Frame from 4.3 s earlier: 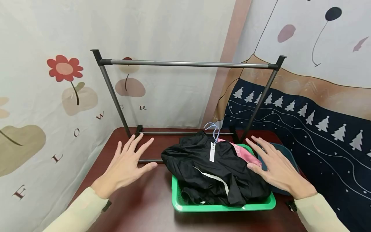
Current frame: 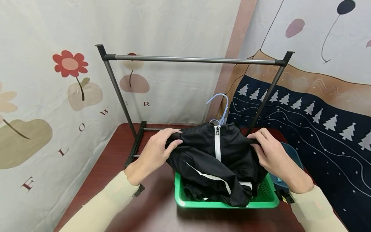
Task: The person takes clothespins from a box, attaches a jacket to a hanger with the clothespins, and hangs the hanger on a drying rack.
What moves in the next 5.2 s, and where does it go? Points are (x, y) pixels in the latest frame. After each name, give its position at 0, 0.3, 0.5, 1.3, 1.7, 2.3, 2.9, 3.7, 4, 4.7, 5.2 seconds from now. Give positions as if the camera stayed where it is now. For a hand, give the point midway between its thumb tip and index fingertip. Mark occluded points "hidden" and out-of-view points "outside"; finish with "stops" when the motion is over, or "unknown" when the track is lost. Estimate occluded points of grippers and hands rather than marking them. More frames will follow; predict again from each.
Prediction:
left hand: (176, 137) (176, 138) (176, 137) (175, 132) (175, 135) (170, 136) (169, 137) (169, 140) stops
right hand: (246, 142) (246, 139) (246, 139) (244, 140) (246, 143) (265, 140) (271, 145) (272, 158) (271, 160) (270, 164) (269, 168)

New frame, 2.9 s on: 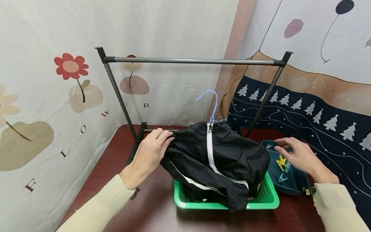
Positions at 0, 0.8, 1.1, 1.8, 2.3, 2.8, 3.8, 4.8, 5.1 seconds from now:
right hand: (271, 145) (271, 159) (271, 161) (270, 165) (269, 169) (270, 170) (275, 167) (279, 164) (276, 162)

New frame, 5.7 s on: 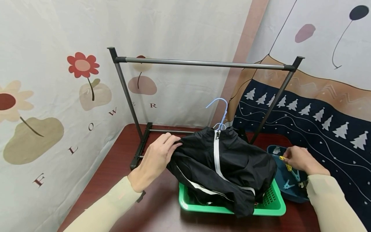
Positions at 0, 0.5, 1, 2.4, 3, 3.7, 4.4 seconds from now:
yellow clothespin: (283, 159) (283, 156) (282, 150) (272, 134) (265, 132) (255, 132) (236, 132)
right hand: (281, 160) (281, 157) (280, 151) (268, 135) (262, 135) (251, 134) (233, 135)

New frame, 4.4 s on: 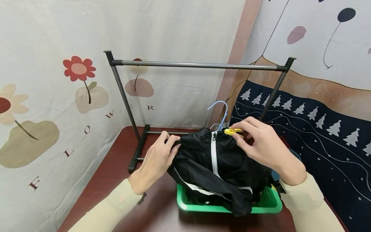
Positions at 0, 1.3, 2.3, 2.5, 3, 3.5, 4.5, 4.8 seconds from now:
yellow clothespin: (231, 131) (198, 130) (191, 127) (189, 128) (189, 132) (189, 137) (187, 140) (186, 139)
right hand: (229, 135) (193, 132) (183, 129) (182, 129) (183, 130) (182, 130) (178, 135) (177, 134)

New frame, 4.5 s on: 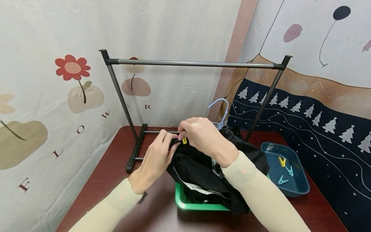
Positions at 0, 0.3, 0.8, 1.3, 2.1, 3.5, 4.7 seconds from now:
yellow clothespin: (184, 139) (183, 138) (180, 134) (181, 135) (181, 136) (179, 137) (177, 137)
right hand: (175, 134) (174, 134) (170, 134) (170, 133) (178, 130) (221, 117) (264, 133)

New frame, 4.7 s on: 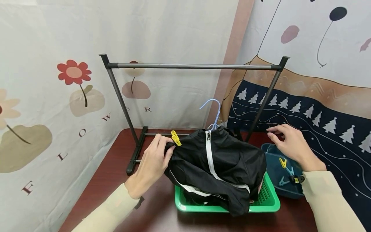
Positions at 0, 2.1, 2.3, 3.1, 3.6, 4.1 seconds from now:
right hand: (263, 134) (279, 165) (279, 166) (277, 166) (275, 165) (275, 163)

